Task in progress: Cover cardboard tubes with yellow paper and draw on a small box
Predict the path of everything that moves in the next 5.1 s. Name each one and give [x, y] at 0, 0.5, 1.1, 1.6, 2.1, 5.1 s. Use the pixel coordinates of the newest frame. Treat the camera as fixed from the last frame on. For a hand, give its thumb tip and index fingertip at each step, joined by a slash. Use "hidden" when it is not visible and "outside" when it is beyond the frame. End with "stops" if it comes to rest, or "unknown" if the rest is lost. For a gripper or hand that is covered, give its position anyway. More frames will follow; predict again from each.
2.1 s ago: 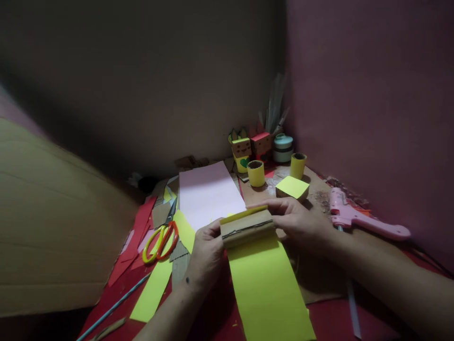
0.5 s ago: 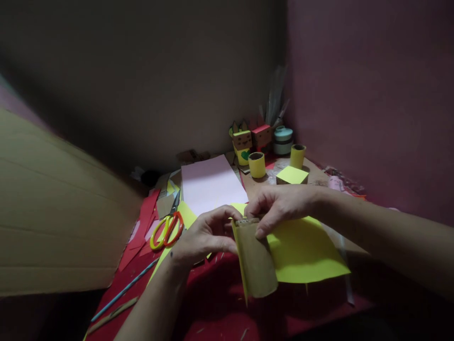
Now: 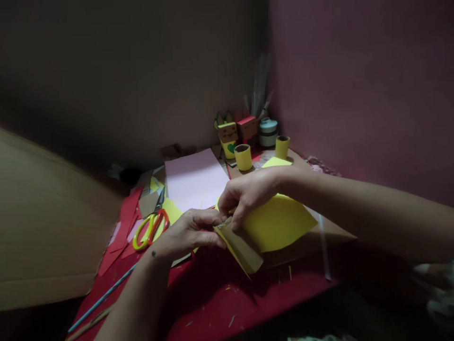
brown cardboard tube: [242, 246] [209, 186] [226, 187] [230, 188] [230, 194] [238, 199]
wide yellow paper strip: [278, 224] [204, 160] [228, 197] [228, 201] [226, 181] [218, 189]
left hand: [228, 241]/[232, 236] [205, 202]/[200, 198] [225, 205]/[221, 196] [221, 205]/[222, 201] [218, 208]/[224, 206] [229, 216]/[235, 216]
right hand: [235, 229]/[233, 226] [242, 179]/[241, 177] [237, 191]/[236, 196] [241, 193]/[236, 183] [249, 188]/[238, 187] unknown

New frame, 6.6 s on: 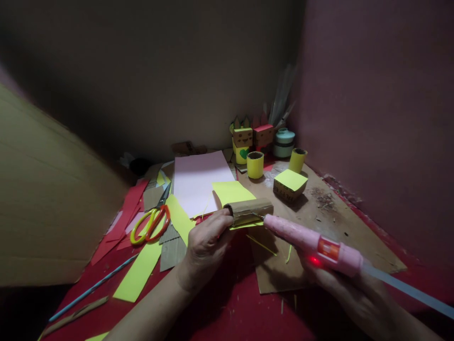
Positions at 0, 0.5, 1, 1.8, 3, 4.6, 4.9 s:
wide yellow paper strip: [232, 192] [233, 192] [233, 192] [235, 192] [237, 190] [242, 196] [243, 214]
pink hot glue gun: [317, 245] [322, 244] [329, 242] [332, 242] hidden [347, 212] [347, 212]
left hand: [235, 228]/[243, 224] [234, 228]/[242, 226] [233, 228]/[242, 225] [232, 228]/[239, 226] [231, 219]/[236, 211] [230, 229]/[228, 229] [233, 218]/[226, 221]
right hand: [309, 258]/[283, 223] [319, 264]/[298, 237] [319, 254]/[298, 219] [321, 259]/[303, 227] unknown

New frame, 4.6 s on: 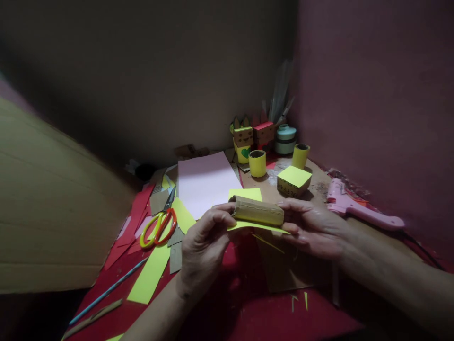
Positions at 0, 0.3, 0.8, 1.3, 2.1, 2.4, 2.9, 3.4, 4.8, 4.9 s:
brown cardboard tube: [258, 211] [254, 201] [252, 202] [252, 202] [252, 204] [251, 204] [250, 204] [251, 205] [247, 203] [248, 203]
wide yellow paper strip: [245, 195] [247, 213] [245, 213] [246, 213] [242, 191] [241, 191] [243, 191] [243, 192] [244, 214] [245, 214]
left hand: [235, 228]/[233, 229] [237, 218]/[230, 221] [238, 217]/[232, 222] [238, 217]/[229, 218] [236, 217]/[225, 222] [236, 215]/[226, 220] [236, 215]/[226, 222] [235, 214]/[226, 221] [233, 213]/[218, 208] [234, 214]/[219, 209]
right hand: [275, 205]/[275, 208] [273, 197]/[274, 209] [272, 198]/[268, 208] [271, 198]/[264, 204] [271, 201]/[262, 204] [270, 204]/[260, 205] [270, 202]/[261, 205] [269, 203]/[260, 205] [265, 218]/[259, 208] [263, 213]/[257, 211]

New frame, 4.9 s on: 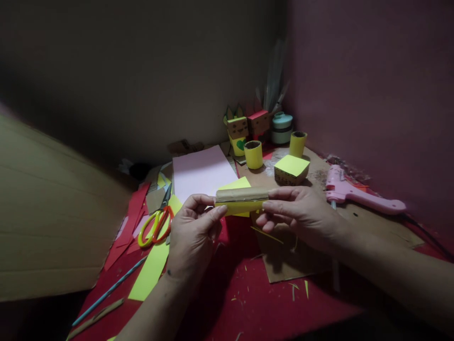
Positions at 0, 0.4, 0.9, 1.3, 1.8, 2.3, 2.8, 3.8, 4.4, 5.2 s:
brown cardboard tube: [243, 195] [244, 196] [243, 196] [239, 198] [243, 197] [246, 190] [255, 190] [245, 192] hidden hidden
wide yellow paper strip: [240, 207] [240, 208] [241, 206] [235, 211] [237, 209] [244, 205] [247, 206] [245, 200] [247, 196] [248, 200]
left hand: [229, 208]/[213, 204] [230, 210]/[215, 205] [240, 209]/[231, 202] [236, 209]/[234, 199] [243, 209]/[239, 196] [234, 203]/[238, 193] [249, 214]/[252, 194] [237, 211]/[236, 197] [235, 215]/[237, 202] [233, 219]/[236, 208]
right hand: [259, 205]/[253, 203] [261, 200]/[256, 203] [260, 199]/[254, 200] [248, 209]/[241, 201] [248, 206]/[243, 196] [258, 192]/[247, 193] [260, 198]/[256, 191] [257, 208]/[248, 195] [259, 203]/[249, 196] [259, 210]/[253, 201]

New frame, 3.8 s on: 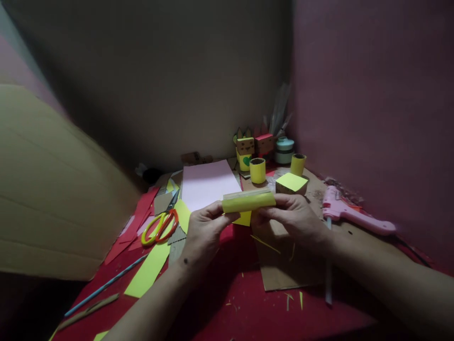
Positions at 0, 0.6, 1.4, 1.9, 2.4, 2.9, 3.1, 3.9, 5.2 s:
wide yellow paper strip: [248, 204] [251, 199] [251, 201] [253, 202] [252, 206] [247, 207] [248, 207] [246, 207] [252, 217]
left hand: [240, 213]/[241, 202] [239, 216]/[241, 204] [237, 217]/[241, 206] [234, 215]/[239, 207] [237, 217]/[244, 218] [240, 212]/[238, 201] [240, 213]/[239, 202] [240, 213]/[237, 202] [240, 223]/[245, 207]

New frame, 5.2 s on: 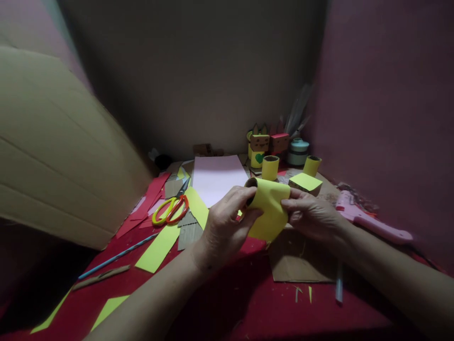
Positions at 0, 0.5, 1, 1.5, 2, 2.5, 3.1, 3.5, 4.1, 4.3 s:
left hand: [258, 209]/[265, 195] [257, 209]/[265, 194] [254, 208]/[262, 195] [252, 205]/[258, 201] [253, 199]/[249, 185] [257, 202]/[252, 184] [251, 200]/[249, 185] [256, 204]/[259, 190] [254, 197]/[255, 192] [255, 196]/[254, 191]
right hand: [279, 203]/[271, 187] [280, 202]/[272, 188] [280, 198]/[276, 186] [280, 203]/[273, 192] [287, 209]/[283, 183] [287, 195]/[283, 182] [291, 191]/[282, 183] [282, 198]/[284, 185] [281, 199]/[281, 188] [282, 200]/[279, 184]

